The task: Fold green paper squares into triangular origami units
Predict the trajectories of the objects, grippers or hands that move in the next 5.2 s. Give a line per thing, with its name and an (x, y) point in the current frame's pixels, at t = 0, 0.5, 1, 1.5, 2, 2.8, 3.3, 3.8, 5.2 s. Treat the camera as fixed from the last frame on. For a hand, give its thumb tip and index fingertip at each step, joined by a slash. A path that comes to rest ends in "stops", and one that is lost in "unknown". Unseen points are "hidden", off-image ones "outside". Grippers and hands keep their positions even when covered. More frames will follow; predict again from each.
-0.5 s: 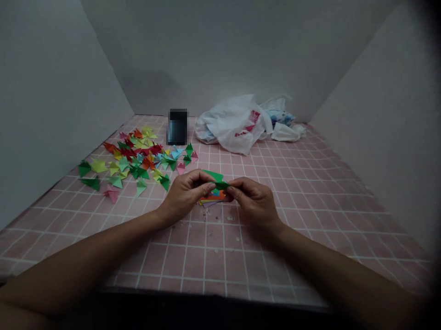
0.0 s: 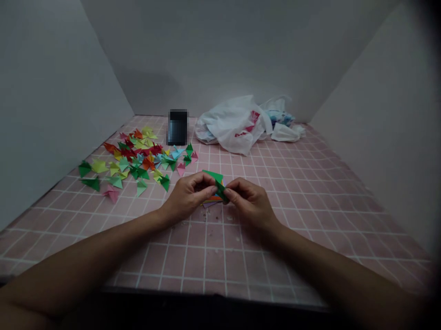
folded green origami paper: (221, 191) (221, 192) (220, 195) (220, 197) (220, 200) (220, 202) (218, 197) (220, 188) (221, 205)
left hand: (218, 190)/(215, 188) (219, 189)/(212, 182) (220, 190)/(215, 189) (219, 192)/(214, 193) (222, 191)/(218, 189) (224, 192)/(211, 199) (221, 187)/(210, 193) (218, 185)/(209, 190) (226, 201)/(218, 206)
right hand: (222, 190)/(224, 196) (223, 191)/(226, 199) (221, 193)/(224, 198) (220, 193)/(227, 199) (221, 195)/(224, 203) (222, 190)/(227, 202) (217, 191)/(217, 206) (226, 182)/(231, 190) (220, 191)/(226, 201)

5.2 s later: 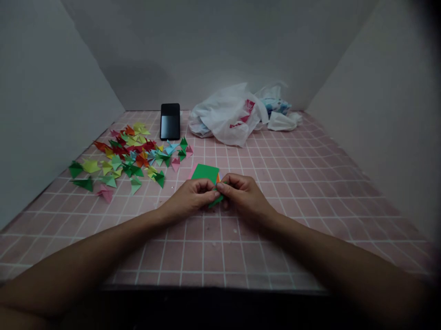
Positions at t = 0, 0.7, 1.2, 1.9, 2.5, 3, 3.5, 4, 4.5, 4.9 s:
folded green origami paper: (217, 198) (219, 189) (219, 185) (219, 188) (218, 187) (219, 177) (218, 178) (217, 183) stops
left hand: (222, 194)/(214, 199) (224, 195)/(214, 201) (221, 192)/(211, 198) (221, 191)/(209, 199) (219, 191)/(206, 196) (215, 181)/(205, 189) (219, 191)/(214, 190) (217, 185)/(212, 195) (215, 187)/(212, 195) (211, 186)/(210, 192)
right hand: (215, 184)/(221, 194) (217, 179)/(223, 193) (222, 176)/(224, 191) (218, 178)/(224, 190) (216, 180)/(223, 189) (221, 176)/(226, 184) (222, 174)/(223, 190) (217, 182)/(223, 192) (214, 187)/(222, 192) (216, 185)/(223, 186)

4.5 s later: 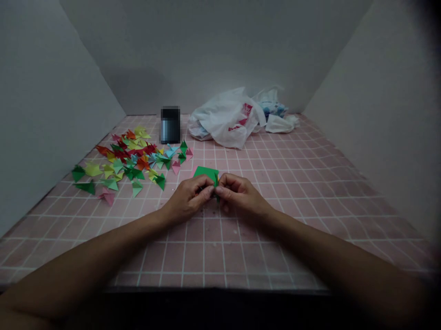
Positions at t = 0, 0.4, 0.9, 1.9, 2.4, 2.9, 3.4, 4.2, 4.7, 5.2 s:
left hand: (214, 189)/(212, 196) (211, 188)/(210, 193) (213, 190)/(210, 192) (212, 187)/(209, 182) (215, 188)/(212, 187) (217, 189)/(212, 185) (214, 181)/(211, 189) (212, 186)/(210, 193) (211, 186)/(209, 189) (217, 189)/(216, 190)
right hand: (214, 189)/(222, 193) (216, 187)/(222, 187) (216, 189)/(222, 190) (215, 187)/(218, 187) (216, 189)/(220, 190) (217, 184)/(223, 189) (216, 188)/(222, 193) (216, 188)/(220, 192) (220, 182)/(219, 189) (216, 186)/(223, 190)

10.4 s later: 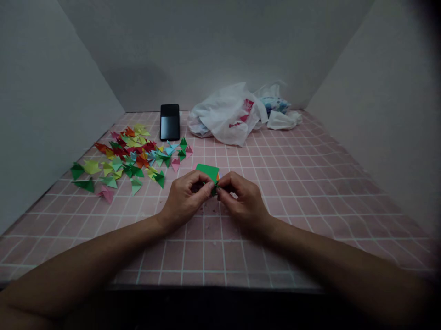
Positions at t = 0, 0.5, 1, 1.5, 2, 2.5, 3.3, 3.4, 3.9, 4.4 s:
right hand: (219, 189)/(220, 194) (217, 187)/(220, 191) (219, 186)/(216, 188) (216, 186)/(217, 188) (216, 186)/(219, 190) (220, 177)/(223, 182) (216, 184)/(221, 185) (216, 185)/(221, 185) (218, 182)/(224, 187) (218, 181)/(224, 185)

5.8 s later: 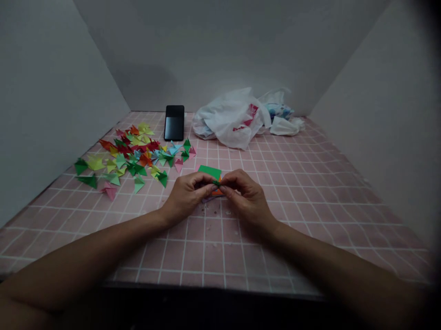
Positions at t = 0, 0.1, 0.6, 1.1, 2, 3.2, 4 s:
folded green origami paper: (217, 182) (217, 184) (217, 186) (219, 187) (217, 189) stops
right hand: (222, 187)/(221, 187) (222, 188)/(220, 188) (221, 188)/(221, 187) (222, 187)/(225, 193) (222, 190)/(223, 197) (222, 191)/(224, 198) (220, 190)/(213, 195)

